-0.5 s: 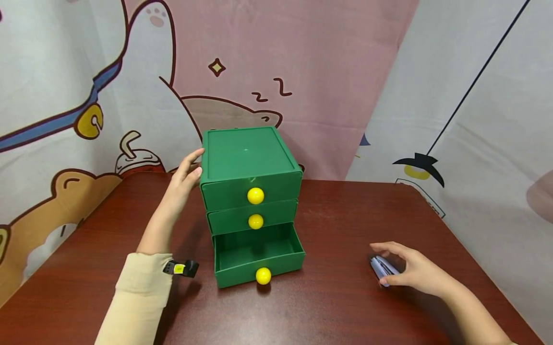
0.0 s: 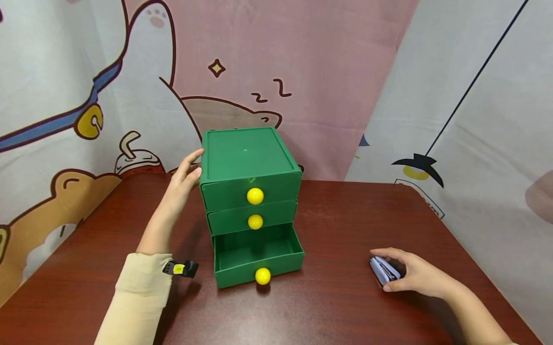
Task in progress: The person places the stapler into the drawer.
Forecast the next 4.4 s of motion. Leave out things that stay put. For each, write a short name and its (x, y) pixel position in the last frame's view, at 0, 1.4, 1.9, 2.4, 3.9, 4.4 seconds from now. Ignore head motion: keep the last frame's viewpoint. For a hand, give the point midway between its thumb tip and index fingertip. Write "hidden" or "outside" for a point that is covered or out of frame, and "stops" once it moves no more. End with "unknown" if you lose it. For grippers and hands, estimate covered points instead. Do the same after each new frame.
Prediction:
small lavender stapler: (385, 271) (346, 260) (329, 253) (310, 242) (282, 243) (281, 250)
right hand: (384, 269) (344, 261) (327, 253) (307, 244) (283, 241) (283, 242)

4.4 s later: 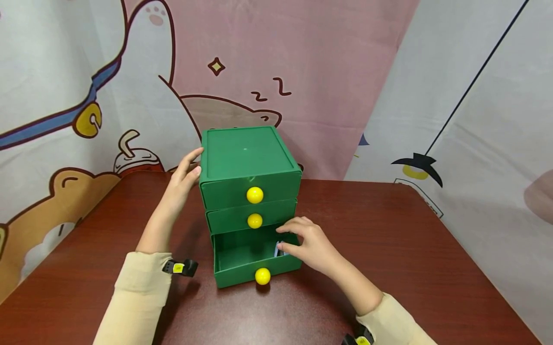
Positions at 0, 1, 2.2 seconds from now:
green drawer with yellow knob: (257, 259) (257, 258) (254, 242)
right hand: (283, 241) (266, 281) (259, 253)

